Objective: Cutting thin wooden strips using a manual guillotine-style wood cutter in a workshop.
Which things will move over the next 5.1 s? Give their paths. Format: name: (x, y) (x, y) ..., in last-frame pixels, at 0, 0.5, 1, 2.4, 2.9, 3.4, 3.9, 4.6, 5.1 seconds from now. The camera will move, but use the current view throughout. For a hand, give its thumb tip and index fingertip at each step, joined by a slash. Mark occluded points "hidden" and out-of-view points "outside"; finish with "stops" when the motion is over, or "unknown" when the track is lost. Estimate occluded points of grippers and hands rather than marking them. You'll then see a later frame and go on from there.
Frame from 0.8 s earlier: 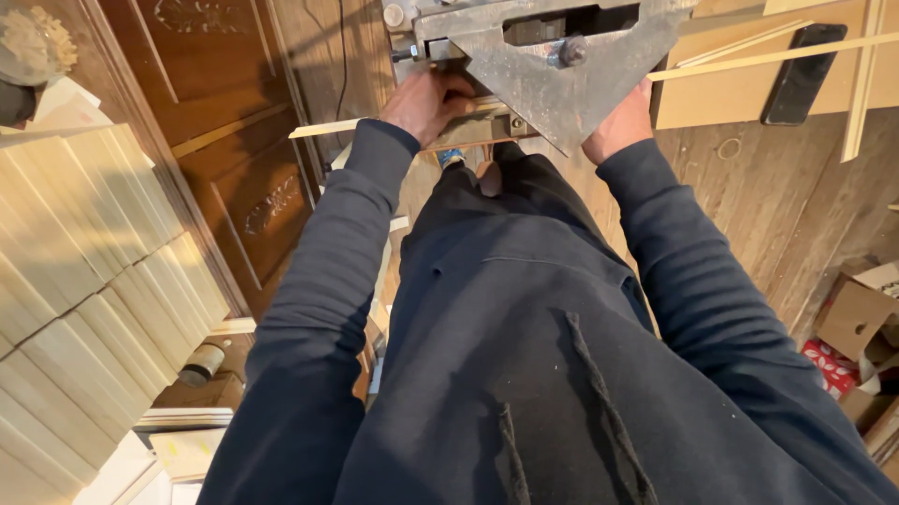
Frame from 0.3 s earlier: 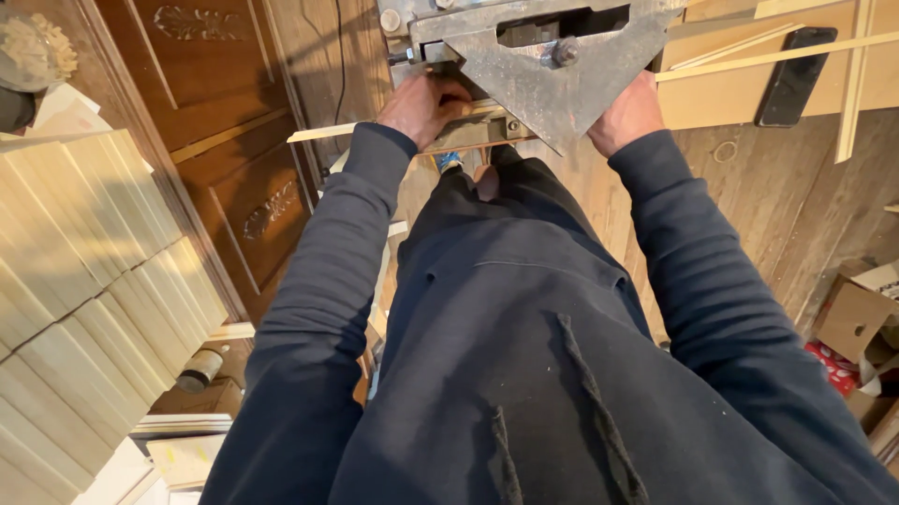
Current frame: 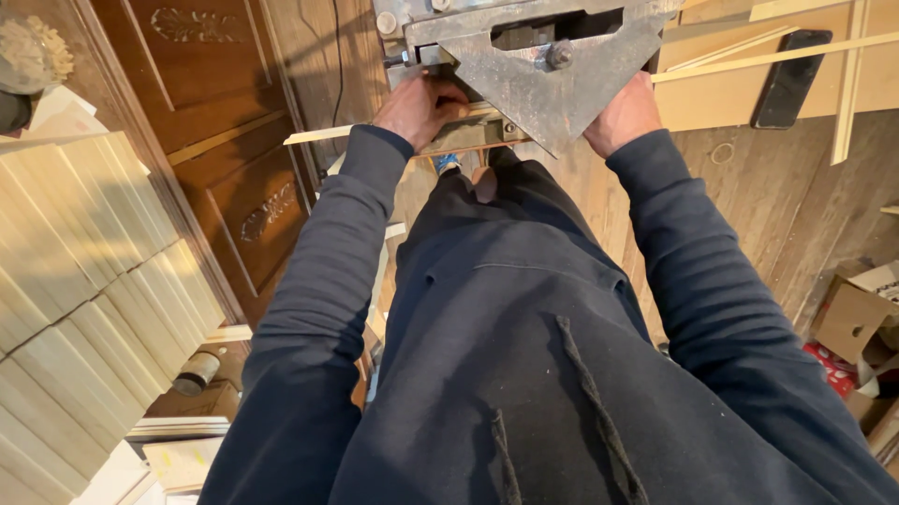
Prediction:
long thin wooden strip: (482, 111) (485, 109) (482, 111) (444, 108) (429, 119) (419, 121) (424, 119) (433, 114) (434, 104)
left hand: (462, 108)/(461, 103) (460, 108)/(461, 103) (460, 109)/(459, 102) (263, 162)/(239, 135) (279, 135)/(272, 121) (279, 132)/(272, 119) (280, 129)/(272, 117) (247, 147)/(237, 131) (408, 100)/(415, 87)
right hand: (565, 105)/(570, 83) (505, 137)/(511, 124) (495, 121)/(503, 126) (460, 151)/(459, 95) (448, 159)/(449, 104) (433, 136)/(429, 117) (437, 133)/(436, 116) (448, 125)/(444, 106) (446, 130)/(452, 95)

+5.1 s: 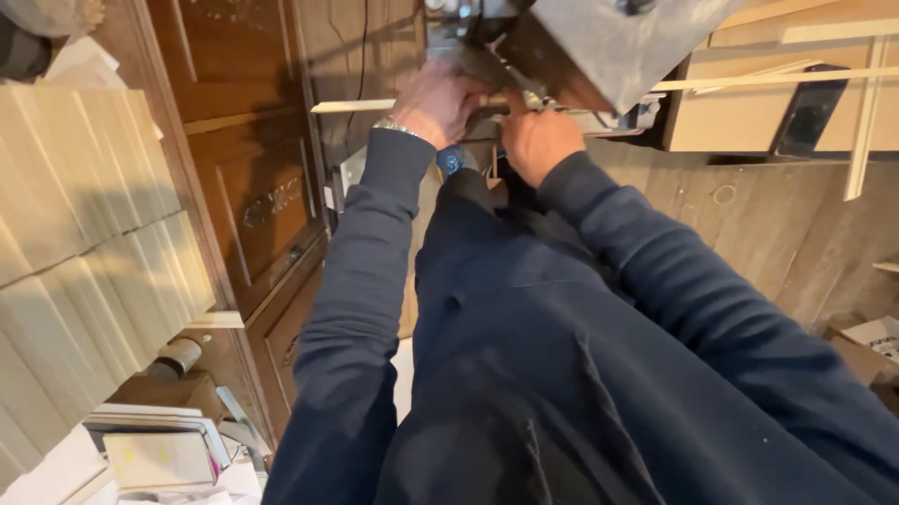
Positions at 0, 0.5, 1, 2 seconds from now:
left hand: (476, 89)/(483, 79) (495, 94)/(502, 82) (502, 87)/(496, 78) (477, 85)/(447, 93)
right hand: (504, 125)/(513, 92) (495, 134)/(521, 79) (496, 141)/(518, 92) (512, 134)/(541, 67)

